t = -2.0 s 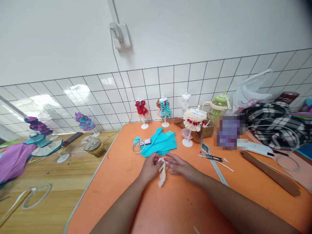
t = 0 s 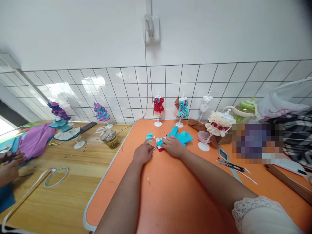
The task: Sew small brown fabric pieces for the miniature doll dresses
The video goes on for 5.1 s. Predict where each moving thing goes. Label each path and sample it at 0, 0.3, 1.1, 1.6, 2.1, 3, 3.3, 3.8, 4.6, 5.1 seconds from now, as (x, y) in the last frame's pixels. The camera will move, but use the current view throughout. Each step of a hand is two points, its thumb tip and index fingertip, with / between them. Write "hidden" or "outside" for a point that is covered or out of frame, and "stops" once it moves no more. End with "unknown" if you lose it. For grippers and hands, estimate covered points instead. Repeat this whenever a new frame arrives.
cream fabric scrap: hidden hidden hidden hidden (154, 149) (158, 148) (156, 149) (147, 157) stops
thin white tape roll: (151, 144) (153, 149) (153, 149) (156, 151) hidden hidden hidden (152, 147) stops
red fabric piece: (160, 149) (160, 149) (158, 147) (157, 146) (165, 148) (165, 157) (189, 160) (196, 171) (185, 168) (191, 171)
turquoise fabric pieces: (179, 137) (180, 137) (180, 139) (178, 139) (178, 143) stops
left hand: (152, 150)/(155, 149) (150, 155)/(153, 156) (155, 152)/(154, 149) (153, 152)/(158, 140) (157, 154)/(156, 146) (158, 153)/(156, 156) (160, 149)/(158, 145) (202, 171)/(199, 166) (192, 166)/(187, 165) (196, 166)/(191, 163)
right hand: (164, 146)/(163, 147) (163, 146)/(163, 147) (157, 152)/(154, 141) (161, 149)/(162, 147) (167, 148)/(162, 144) (169, 159)/(161, 151) (190, 159)/(185, 154) (199, 163)/(195, 163) (193, 168)/(192, 170) (198, 166)/(195, 159)

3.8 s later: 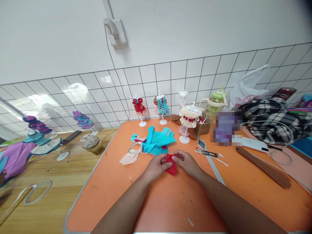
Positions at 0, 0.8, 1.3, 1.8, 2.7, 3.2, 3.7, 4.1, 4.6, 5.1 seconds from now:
red fabric piece: (171, 165) (163, 164) (168, 165) (169, 158) (164, 150) (164, 150) (166, 153) stops
black thread snips: (209, 153) (209, 153) (209, 153) (209, 153) (195, 145) (175, 169) (176, 176) (175, 172) (173, 166) (172, 164)
left hand: (174, 164)/(174, 160) (167, 161)/(164, 161) (170, 160)/(168, 158) (163, 159)/(163, 155) (161, 155)/(161, 156) (164, 156)/(162, 155) (166, 159)/(166, 156) stops
right hand: (172, 157)/(171, 157) (169, 162)/(169, 165) (171, 160)/(171, 154) (181, 149)/(179, 151) (197, 151)/(194, 146) (172, 161)/(170, 165) (170, 163)/(167, 167) (171, 162)/(168, 166) stops

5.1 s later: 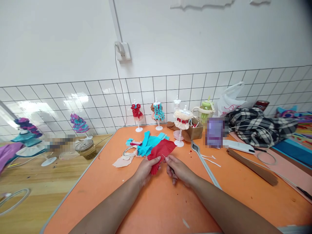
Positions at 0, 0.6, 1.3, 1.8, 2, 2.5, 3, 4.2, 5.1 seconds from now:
cream fabric scrap: (123, 161) (123, 161) (123, 161) (123, 161) (123, 161) (128, 157) (132, 150) (129, 149) (129, 149)
red fabric piece: (161, 153) (162, 153) (149, 164) (151, 180) (156, 185) (151, 173) (139, 154) (139, 147) (139, 147)
black thread snips: (166, 161) (167, 161) (181, 162) (189, 162) stops
brown fabric piece: (171, 125) (171, 125) (171, 125) (171, 125) (171, 125) (171, 125) (171, 125) (193, 133) (175, 152)
left hand: (161, 157)/(161, 156) (162, 157)/(162, 156) (145, 159)/(148, 156) (149, 158)/(153, 159) (155, 172)/(159, 165) (126, 158)/(129, 153) (129, 155)/(132, 154) (150, 164)/(155, 166) (159, 156)/(168, 151)
right hand: (165, 157)/(165, 163) (165, 158)/(166, 164) (179, 160)/(183, 162) (159, 180)/(154, 169) (158, 173)/(154, 165) (158, 173)/(152, 178) (138, 155)/(137, 155) (191, 138)/(190, 139) (180, 177)/(173, 176)

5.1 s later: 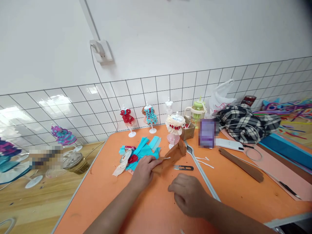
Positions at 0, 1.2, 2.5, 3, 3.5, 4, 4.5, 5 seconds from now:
black thread snips: (184, 168) hidden (171, 159) (166, 169) (164, 167) stops
brown fabric piece: (171, 158) (156, 184) (150, 182) (151, 182) (151, 182) (151, 182) stops
left hand: (154, 167)/(163, 161) (163, 174)/(164, 164) (157, 164)/(159, 161) stops
right hand: (177, 191)/(169, 191) (170, 165)/(166, 165) (172, 162)/(173, 165) (165, 165)/(167, 174) (164, 165)/(167, 173) (163, 166)/(167, 174) (162, 166)/(165, 173) (163, 166)/(163, 173)

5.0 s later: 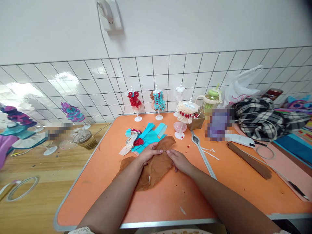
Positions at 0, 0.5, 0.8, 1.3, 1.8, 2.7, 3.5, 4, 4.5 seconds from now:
left hand: (164, 151)/(166, 143) (164, 152)/(167, 145) (165, 153)/(167, 146) (162, 146)/(164, 146) (163, 150)/(165, 147) (164, 150)/(166, 149) (164, 150)/(163, 151) stops
right hand: (168, 151)/(167, 157) (167, 151)/(168, 159) (166, 152)/(168, 159) (167, 150)/(168, 157) (167, 151)/(168, 157) (166, 150)/(162, 153) (166, 151)/(162, 151) (166, 151)/(169, 160) (167, 151)/(169, 159)

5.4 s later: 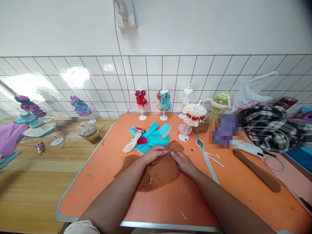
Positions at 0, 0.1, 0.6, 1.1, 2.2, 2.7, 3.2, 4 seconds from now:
left hand: (168, 152)/(169, 154) (168, 149)/(169, 151) (168, 152)/(171, 149) (169, 153)/(172, 151) (172, 158)/(173, 154) (172, 158)/(172, 154) (169, 153)/(170, 149) (171, 156)/(171, 149)
right hand: (172, 152)/(176, 162) (173, 150)/(176, 161) (172, 151)/(170, 159) (171, 152)/(170, 156) (171, 152)/(170, 158) (171, 151)/(172, 158) unknown

